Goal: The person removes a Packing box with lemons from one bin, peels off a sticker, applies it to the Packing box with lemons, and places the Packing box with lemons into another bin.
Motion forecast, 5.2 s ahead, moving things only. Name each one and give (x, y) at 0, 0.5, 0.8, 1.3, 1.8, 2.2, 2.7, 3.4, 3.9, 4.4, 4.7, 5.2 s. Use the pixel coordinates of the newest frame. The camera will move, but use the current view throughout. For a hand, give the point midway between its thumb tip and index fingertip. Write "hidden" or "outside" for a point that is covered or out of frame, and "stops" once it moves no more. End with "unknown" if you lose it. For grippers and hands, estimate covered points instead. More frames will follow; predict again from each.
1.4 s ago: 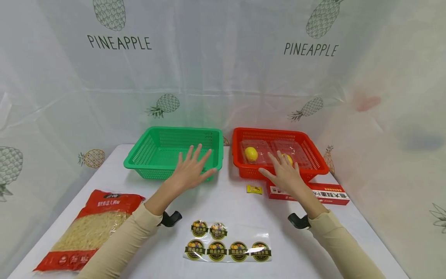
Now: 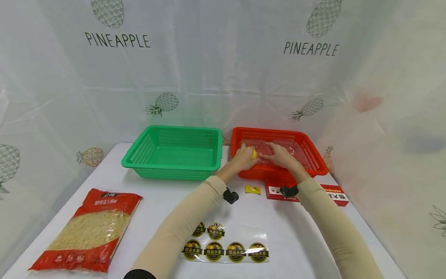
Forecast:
clear plastic box with lemon: (258, 151) (257, 151) (257, 151) (257, 150) (257, 146) (255, 145) (253, 151) (247, 158) (238, 160) (232, 163) (228, 166) (226, 172)
left hand: (259, 154) (256, 158) (256, 161) (257, 157) (256, 143) (250, 138) (243, 144) (228, 155) (216, 151) (206, 149) (203, 152) (201, 154)
right hand: (265, 150) (263, 152) (263, 153) (265, 152) (267, 142) (271, 133) (268, 133) (260, 144) (258, 150) (257, 157) (254, 160) (250, 165)

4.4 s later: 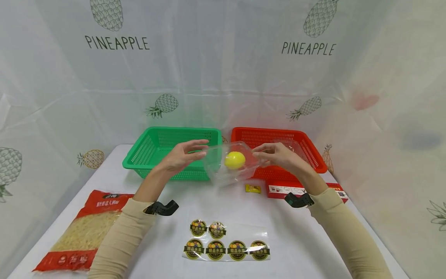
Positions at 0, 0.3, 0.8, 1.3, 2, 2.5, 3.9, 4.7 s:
clear plastic box with lemon: (231, 163) (228, 165) (226, 171) (227, 179) (227, 191) (223, 196) stops
left hand: (206, 149) (203, 152) (201, 154) (202, 165) (202, 182) (201, 185) (201, 188) (195, 196)
right hand: (256, 156) (253, 159) (249, 164) (252, 171) (250, 184) (245, 191) (245, 192) (248, 195)

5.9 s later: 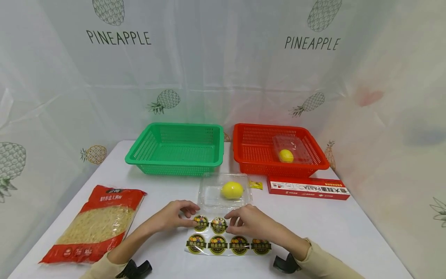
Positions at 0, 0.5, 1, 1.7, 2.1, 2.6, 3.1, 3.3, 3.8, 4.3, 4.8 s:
round black and gold sticker: (219, 226) (218, 226) (217, 227) (217, 228) (216, 229) (218, 229) (223, 222) (225, 218) (228, 205) (228, 193) (228, 186)
left hand: (197, 222) (198, 226) (196, 228) (195, 228) (195, 228) (196, 228) (195, 226) (197, 224) (209, 217) (220, 193) (222, 186)
right hand: (226, 230) (221, 233) (220, 235) (221, 232) (222, 233) (224, 229) (227, 221) (229, 216) (232, 202) (231, 191) (231, 184)

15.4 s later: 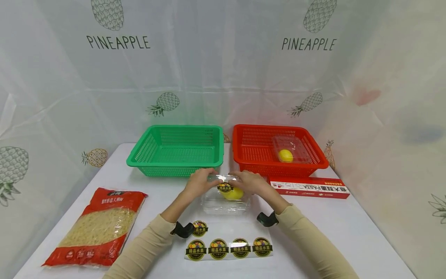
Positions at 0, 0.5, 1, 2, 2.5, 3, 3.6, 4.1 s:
clear plastic box with lemon: (226, 195) (226, 195) (226, 195) (224, 193) (224, 195) (225, 195) (223, 185) (214, 172)
round black and gold sticker: (224, 187) (225, 187) (225, 186) (225, 185) (224, 186) (225, 186) (223, 176) (216, 163)
left hand: (221, 180) (220, 180) (220, 183) (208, 179) (203, 183) (202, 184) (199, 174) (191, 161)
right hand: (230, 181) (230, 181) (231, 184) (242, 181) (248, 192) (250, 196) (250, 183) (243, 166)

